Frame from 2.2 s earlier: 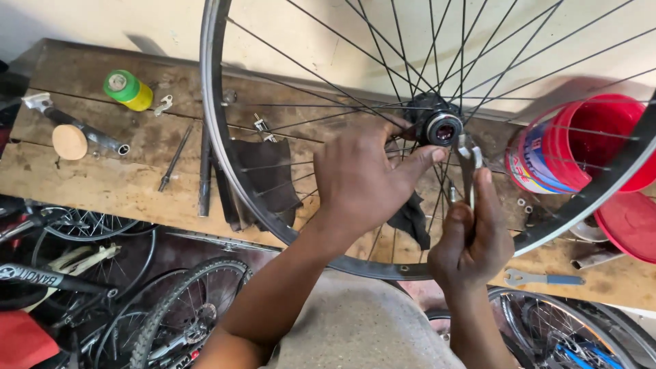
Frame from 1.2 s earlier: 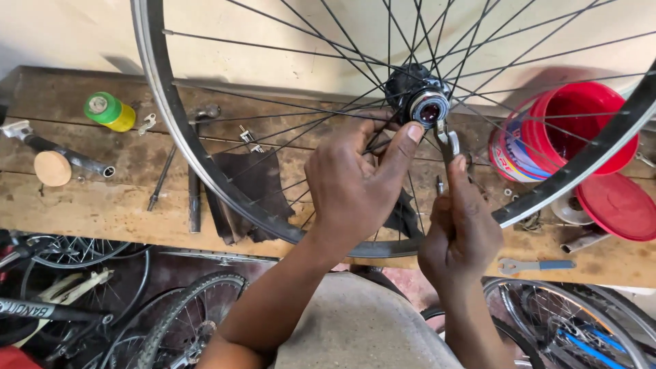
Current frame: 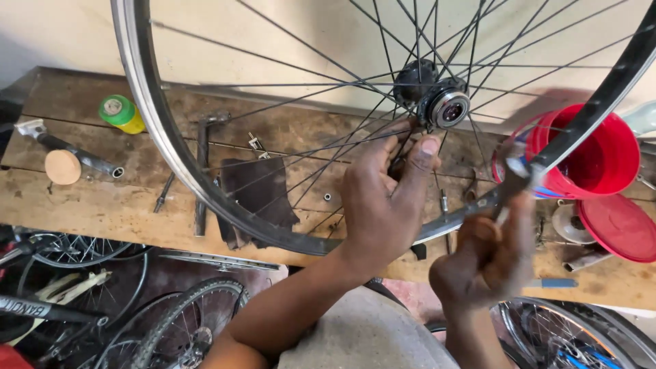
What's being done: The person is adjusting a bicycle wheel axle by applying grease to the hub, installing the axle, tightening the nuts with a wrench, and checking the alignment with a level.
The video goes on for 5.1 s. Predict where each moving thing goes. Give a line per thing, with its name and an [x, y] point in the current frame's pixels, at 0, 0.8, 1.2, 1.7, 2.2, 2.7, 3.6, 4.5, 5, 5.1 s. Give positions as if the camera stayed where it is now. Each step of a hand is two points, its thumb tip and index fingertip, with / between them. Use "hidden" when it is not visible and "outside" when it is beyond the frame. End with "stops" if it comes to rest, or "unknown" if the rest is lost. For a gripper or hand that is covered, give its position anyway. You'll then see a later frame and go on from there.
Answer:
spoked bicycle wheel: [433, 96] [433, 83] [437, 78] [448, 82] [438, 98] [419, 102] [408, 88] [389, 64] [421, 108] [426, 118]
silver open-ended wrench: [509, 193] [470, 163] [500, 185] [499, 192] [521, 236] [503, 225] [471, 185] [494, 198] [536, 166] [536, 165]
left hand: [430, 142]/[432, 154] [420, 136]/[440, 156] [426, 146]/[447, 152] [429, 158]/[451, 167] [403, 166]/[436, 183] [390, 164]/[421, 180] [380, 147]/[407, 170] [385, 123]/[387, 147] [412, 156]/[412, 155] [419, 162]/[401, 182]
right hand: [495, 225]/[527, 205] [461, 193]/[483, 162] [476, 216]/[522, 188] [482, 220]/[480, 183] [490, 262]/[540, 256] [490, 254]/[447, 259] [460, 215]/[484, 180] [477, 205]/[462, 199] [476, 156]/[470, 150] [473, 154]/[474, 156]

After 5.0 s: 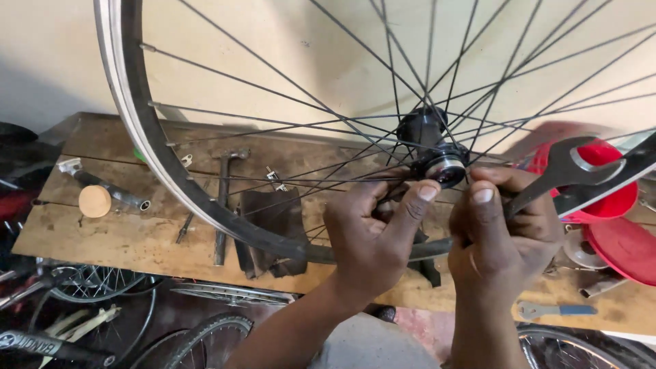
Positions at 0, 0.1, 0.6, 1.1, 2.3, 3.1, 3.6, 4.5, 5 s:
spoked bicycle wheel: [433, 146] [437, 153] [441, 159] [444, 170] [422, 133] [409, 122] stops
silver open-ended wrench: [533, 191] [533, 190] [542, 199] [523, 195] [477, 193] [446, 203] [433, 232] [402, 225] [402, 225]
small black rag: [425, 264] [425, 264] [425, 264] [425, 264] [425, 264] [425, 264] [425, 264] [417, 224] [432, 217]
left hand: [429, 184]/[427, 184] [435, 189]/[418, 207] [448, 201]/[433, 179] [446, 210]/[427, 196] [418, 145]/[403, 161] [409, 133]/[400, 132] [388, 138]/[379, 124] [368, 230]/[369, 224] [399, 240]/[400, 231]
right hand: [482, 183]/[476, 179] [479, 182]/[480, 184] [466, 193]/[489, 195] [480, 198]/[479, 200] [448, 198]/[452, 195] [431, 213]/[431, 211] [426, 241]/[425, 239] [415, 237]/[434, 226] [440, 226]/[438, 230]

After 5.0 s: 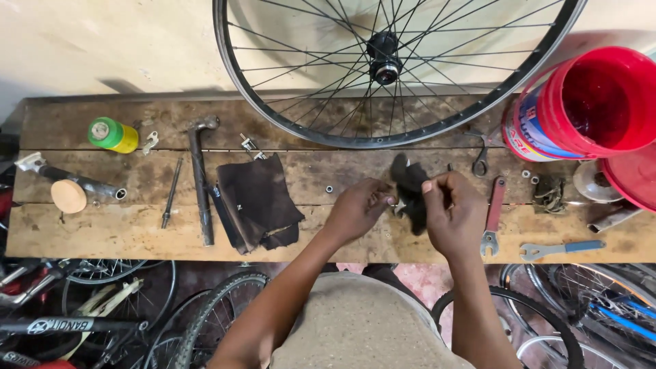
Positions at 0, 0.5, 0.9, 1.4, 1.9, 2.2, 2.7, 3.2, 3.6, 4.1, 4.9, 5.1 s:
small black rag: [411, 191] [389, 198] [395, 168] [406, 176] [425, 190] [419, 202] stops
large dark brown cloth: [257, 202] [257, 202] [257, 202] [257, 202] [257, 202] [257, 202] [247, 198] [315, 166] [362, 174] [339, 169] [383, 181] [367, 162]
left hand: [387, 202]/[389, 191] [385, 208]/[383, 210] [404, 174]/[406, 160] [378, 168]/[382, 161] [327, 189]/[328, 174] [274, 201]/[262, 192] [232, 209]/[221, 201] [246, 169]/[261, 163] [356, 174]/[376, 164] [335, 168]/[347, 143] [367, 185]/[367, 159] [319, 161]/[317, 136]
right hand: [430, 184]/[428, 189] [397, 182]/[388, 176] [420, 150]/[401, 149] [445, 172]/[429, 151] [412, 196]/[435, 167] [345, 200]/[346, 186] [257, 204]/[254, 194] [340, 157]/[335, 158] [365, 138]/[344, 132] [395, 179]/[390, 145] [369, 183]/[370, 186] [393, 191]/[391, 185]

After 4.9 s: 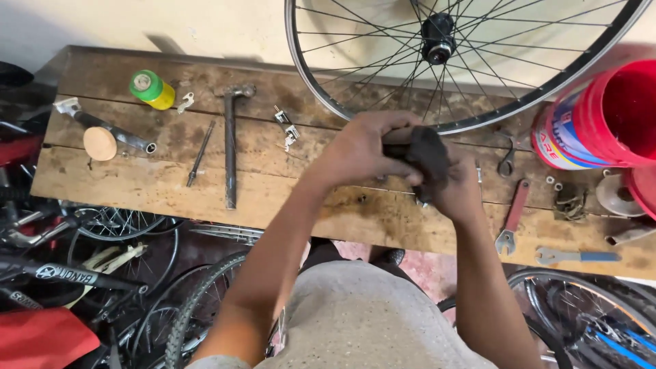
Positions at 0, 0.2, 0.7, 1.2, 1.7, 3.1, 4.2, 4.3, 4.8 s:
large dark brown cloth: [422, 156] [405, 139] [375, 164] [390, 169] [394, 180] [385, 139] [311, 146] [294, 142] [283, 151]
left hand: [410, 155]/[414, 128] [359, 132]/[361, 107] [353, 107]/[399, 114] [373, 125]/[403, 131] [412, 172]/[393, 190] [362, 128]/[374, 131] [307, 144]/[299, 150] [304, 154]/[276, 149] [395, 183]/[395, 180]
right hand: [408, 157]/[410, 159] [429, 168]/[428, 162] [367, 228]/[363, 219] [374, 175]/[382, 184] [377, 182]/[386, 170] [384, 179]/[383, 141] [409, 173]/[408, 165] [418, 168]/[416, 157] [461, 169]/[465, 168]

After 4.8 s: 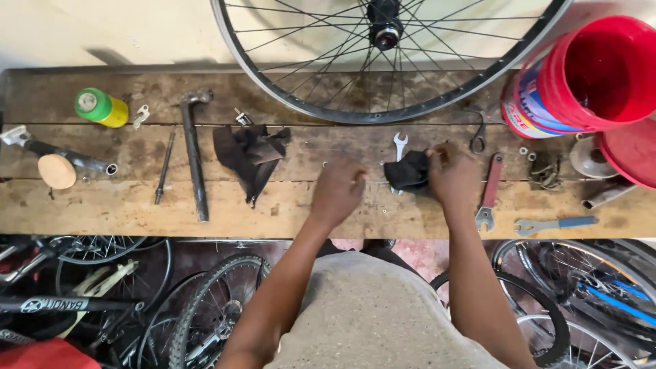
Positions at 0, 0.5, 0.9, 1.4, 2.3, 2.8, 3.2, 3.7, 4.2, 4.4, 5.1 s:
spoked bicycle wheel: [384, 23] [384, 23] [384, 23] [384, 23] [381, 24] [379, 27] [370, 38] [376, 49] [377, 54] [381, 61] [388, 82]
threaded wheel axle with cone nut: [453, 169] [456, 156] [458, 142] [379, 139] [392, 109] [390, 102] [388, 110] [387, 118] [388, 120] [389, 116] [388, 104]
left hand: [364, 178]/[365, 174] [383, 184]/[384, 179] [402, 169]/[417, 160] [383, 135]/[393, 125] [368, 61]/[364, 16] [374, 74]/[370, 13] [371, 86]/[366, 19] [373, 100]/[377, 37] [374, 113]/[381, 46] [376, 121]/[383, 55] [375, 142]/[396, 83]
right hand: [431, 154]/[436, 152] [457, 157]/[467, 154] [482, 144]/[501, 148] [393, 183]/[406, 167] [403, 152]/[392, 152] [399, 148]/[390, 146] [402, 155]/[391, 153] [398, 159]/[387, 156] [398, 157]/[387, 153] [400, 151]/[387, 149] [395, 139]/[388, 144]

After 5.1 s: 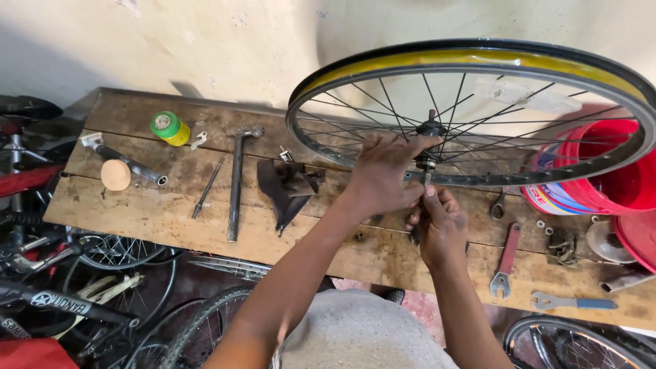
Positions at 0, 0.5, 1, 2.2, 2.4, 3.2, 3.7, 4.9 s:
spoked bicycle wheel: [429, 141] [429, 141] [428, 140] [423, 139] [415, 136] [421, 171] [460, 198] [465, 188]
threaded wheel axle with cone nut: [428, 159] [428, 150] [426, 149] [422, 145] [415, 142] [416, 178] [448, 204] [457, 185]
left hand: [414, 189]/[439, 143] [428, 186]/[440, 140] [412, 196]/[436, 128] [415, 193]/[428, 140] [416, 193]/[416, 132] [378, 225]/[387, 152] [416, 233]/[443, 173] [472, 189]/[441, 162]
right hand: [430, 190]/[422, 194] [429, 179]/[423, 181] [425, 185]/[417, 191] [426, 176]/[413, 179] [448, 182]/[423, 186] [607, 234]/[540, 208] [538, 288]/[477, 229] [466, 268]/[457, 220]

